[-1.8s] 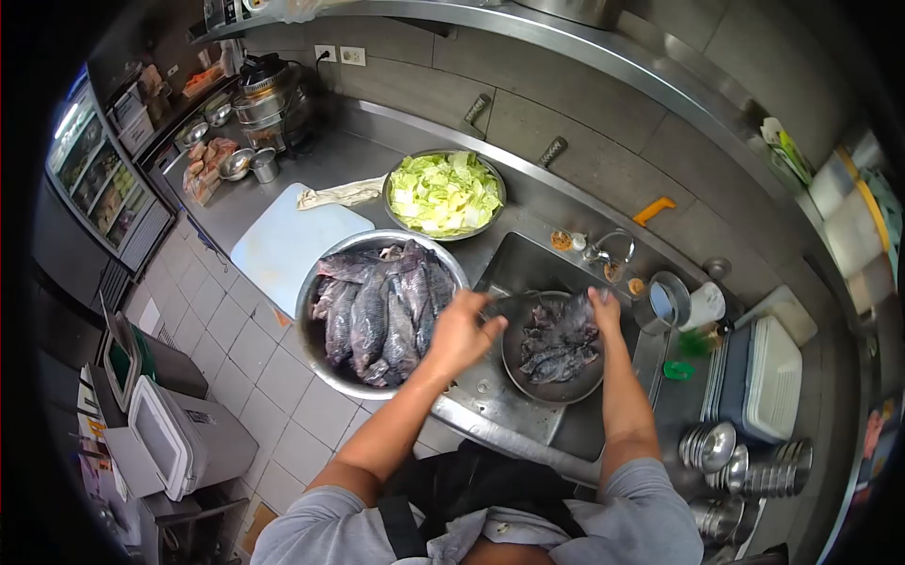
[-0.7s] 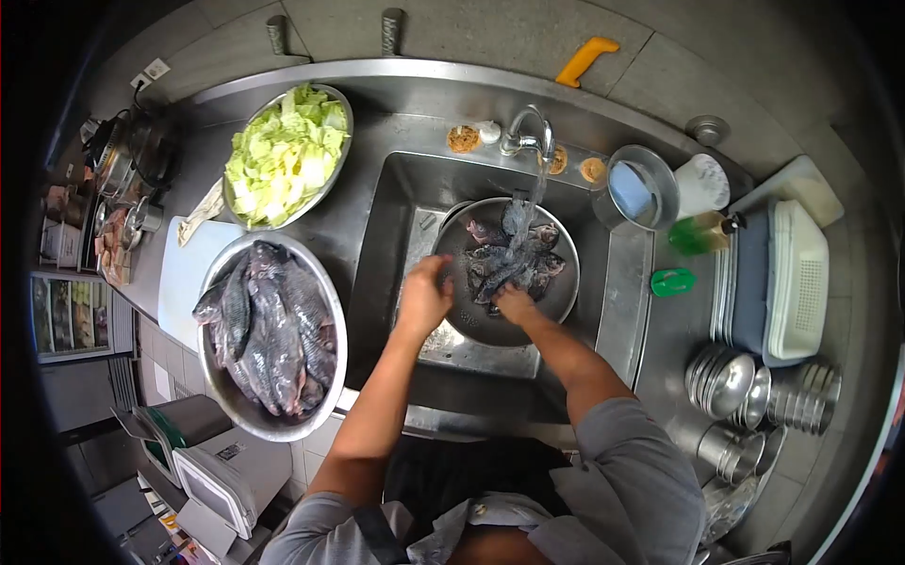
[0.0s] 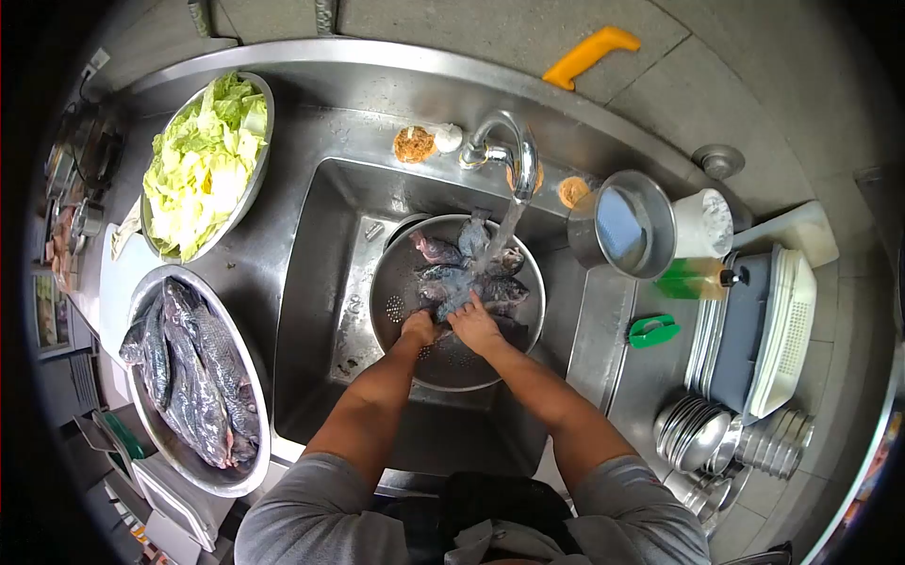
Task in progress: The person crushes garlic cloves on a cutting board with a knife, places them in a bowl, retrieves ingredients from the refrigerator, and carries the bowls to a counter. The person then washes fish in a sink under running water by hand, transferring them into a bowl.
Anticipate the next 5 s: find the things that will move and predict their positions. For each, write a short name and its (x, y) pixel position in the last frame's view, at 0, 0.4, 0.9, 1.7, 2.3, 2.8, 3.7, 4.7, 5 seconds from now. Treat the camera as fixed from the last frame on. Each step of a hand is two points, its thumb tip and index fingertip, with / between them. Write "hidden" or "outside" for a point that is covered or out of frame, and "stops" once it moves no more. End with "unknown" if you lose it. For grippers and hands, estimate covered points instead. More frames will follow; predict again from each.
dark gray fish: (447, 305) (449, 327) (435, 337) (458, 268) (394, 383) (137, 438) (178, 370) stops
gray and pink fish: (444, 285) (439, 290) (440, 298) (494, 265) (475, 317) (189, 395) (184, 320) stops
dark gray fish: hidden hidden hidden hidden hidden hidden (455, 341) (440, 342) (416, 350)
left hand: (442, 327)/(427, 307) (446, 330)/(428, 315) (455, 338)/(436, 324) (479, 275)/(468, 254) (374, 428)/(365, 400) (145, 494)/(119, 476) (387, 333)/(388, 310) (418, 352)/(408, 338) (415, 384)/(399, 366)
right hand: (458, 320)/(456, 315) (461, 309)/(453, 293) (424, 299)/(422, 292) (494, 275)/(506, 257) (462, 332)/(480, 312) (169, 513)/(161, 506) (475, 311)/(467, 309) (422, 289)/(413, 274) (423, 305)/(409, 288)

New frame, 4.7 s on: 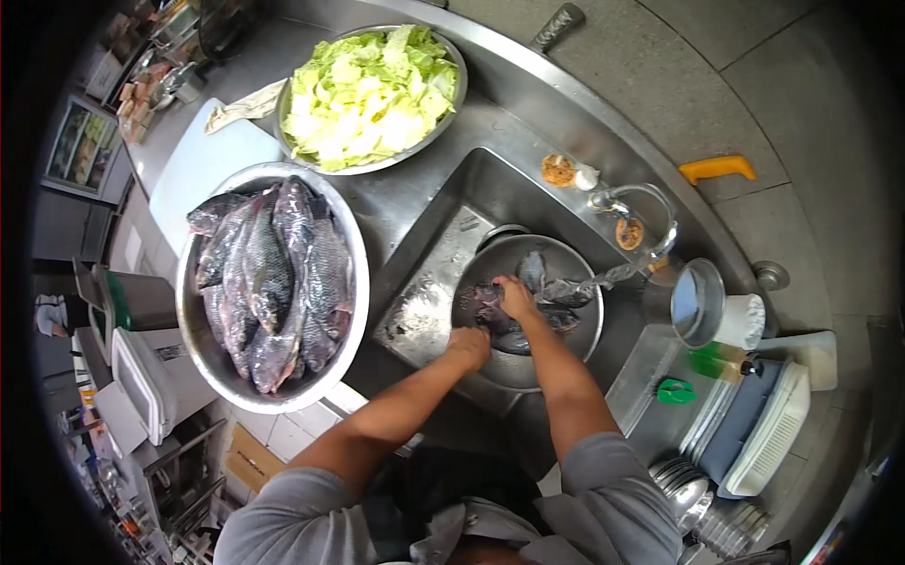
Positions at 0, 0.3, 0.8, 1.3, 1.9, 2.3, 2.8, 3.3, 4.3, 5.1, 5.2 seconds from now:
dark gray fish: (506, 340) (489, 340) (511, 343) (304, 368) (218, 303) (218, 304) (218, 304) (218, 304) (218, 304) hidden hidden
large gray and pink fish: (491, 304) (494, 308) (545, 295) (527, 343) (295, 303) (298, 296) (298, 296) (298, 296) (298, 296) hidden hidden
dark gray fish: hidden hidden hidden hidden (504, 322) (504, 322) (509, 322) (521, 324) (483, 357) (172, 303) (169, 307)
gray and pink fish: hidden hidden hidden hidden (471, 470) (515, 354) (519, 345) (522, 346) (545, 290) (275, 280) (278, 280)
left hand: (485, 343)/(478, 327) (478, 368)/(467, 348) (500, 367)/(488, 344) (267, 407)/(261, 353) (213, 365)/(193, 334) (446, 396)/(452, 378) (495, 325)/(499, 309) (505, 321)/(503, 318) (472, 369)/(462, 345) (201, 357)/(184, 321) (199, 352)/(180, 320)
right hand: (502, 291)/(499, 275) (493, 304)/(487, 285) (543, 283)/(560, 273) (554, 361)/(585, 336) (297, 393)/(302, 372) (521, 357)/(521, 347) (527, 356)/(530, 335) (517, 368)/(529, 359) (542, 289)/(551, 276) (257, 354)/(260, 311) (266, 354)/(272, 313)

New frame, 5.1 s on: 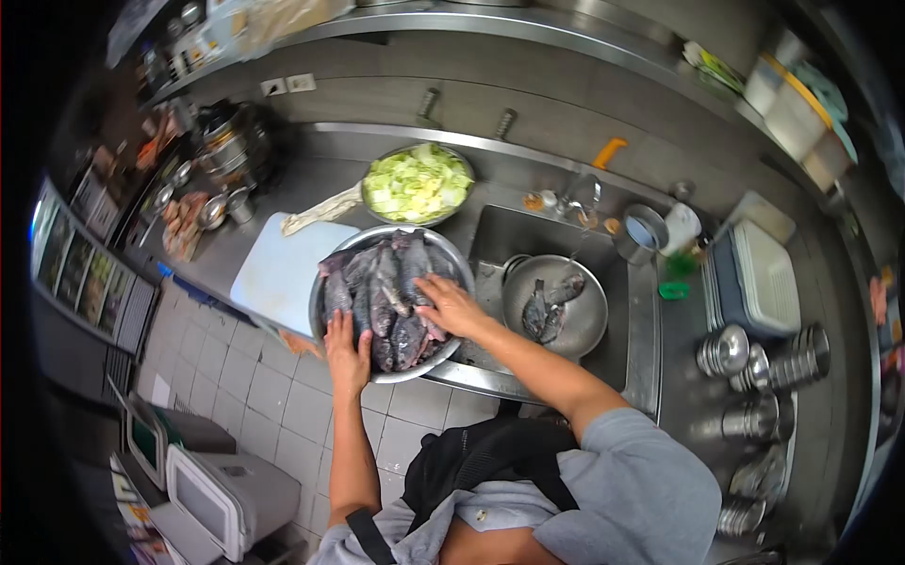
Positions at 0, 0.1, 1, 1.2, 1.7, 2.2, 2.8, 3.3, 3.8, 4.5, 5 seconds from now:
dark gray fish: (534, 311) (534, 311) (533, 318) (537, 317) (540, 322) (540, 323) (523, 327) (566, 270) (550, 287) (368, 271) (382, 272)
large gray fish: (566, 290) (566, 290) (564, 293) (564, 298) (561, 293) (561, 280) (572, 332) (563, 332) (566, 270) (420, 234) (424, 286)
left hand: (367, 329)/(347, 310) (366, 324)/(347, 305) (541, 318)/(526, 308) (542, 314)/(523, 306) (541, 319)/(530, 313) (544, 317)/(528, 315) (538, 314)/(522, 317) (577, 265)/(565, 262) (557, 285)/(543, 277) (363, 294)/(318, 270) (428, 293)/(410, 265)
right hand: (419, 306)/(419, 278) (429, 299)/(430, 272) (569, 283)/(566, 279) (570, 288)/(567, 281) (568, 285)/(572, 277) (576, 257)/(574, 255) (553, 318)/(561, 311) (546, 317)/(555, 316) (565, 268)/(574, 261) (428, 255)/(443, 238) (547, 290)/(550, 286)

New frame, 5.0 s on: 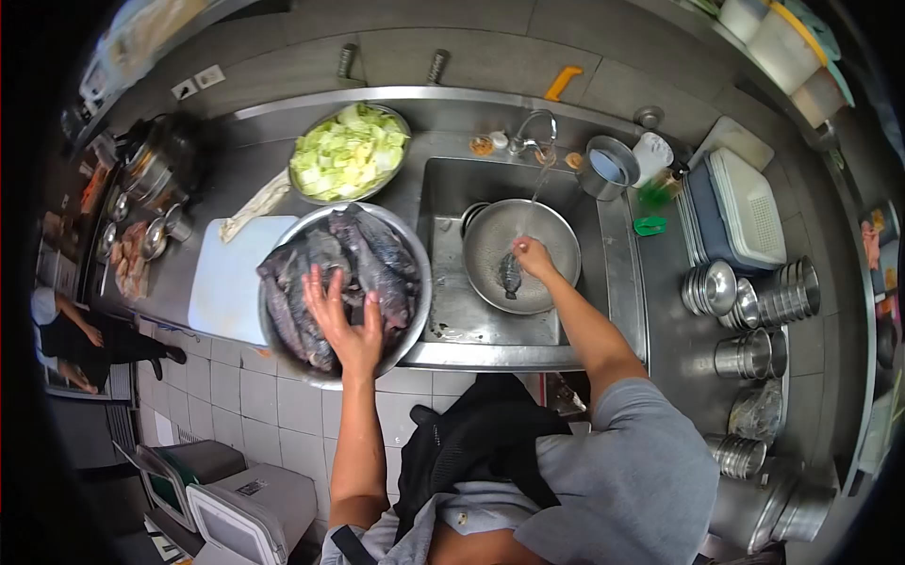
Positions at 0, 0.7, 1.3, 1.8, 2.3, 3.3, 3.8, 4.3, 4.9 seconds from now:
dark gray fish: (327, 261) (314, 290) stops
small dark fish: (511, 274) (510, 279) (511, 227) (515, 214) (321, 257) stops
left hand: (369, 292)/(340, 267) (489, 263)/(488, 252) (499, 270)/(501, 260) (377, 383)/(374, 375) (311, 426)/(306, 421) (298, 381)/(291, 377) (247, 374)/(239, 369) (218, 381)/(221, 383) (264, 330)/(270, 340)
right hand: (510, 245)/(513, 240) (510, 255)/(506, 250) (516, 223)/(521, 211) (535, 207)/(540, 201) (452, 243)/(453, 243) (542, 134)/(533, 143) (546, 216)/(546, 218) (519, 234)/(515, 231) (401, 220)/(400, 228)

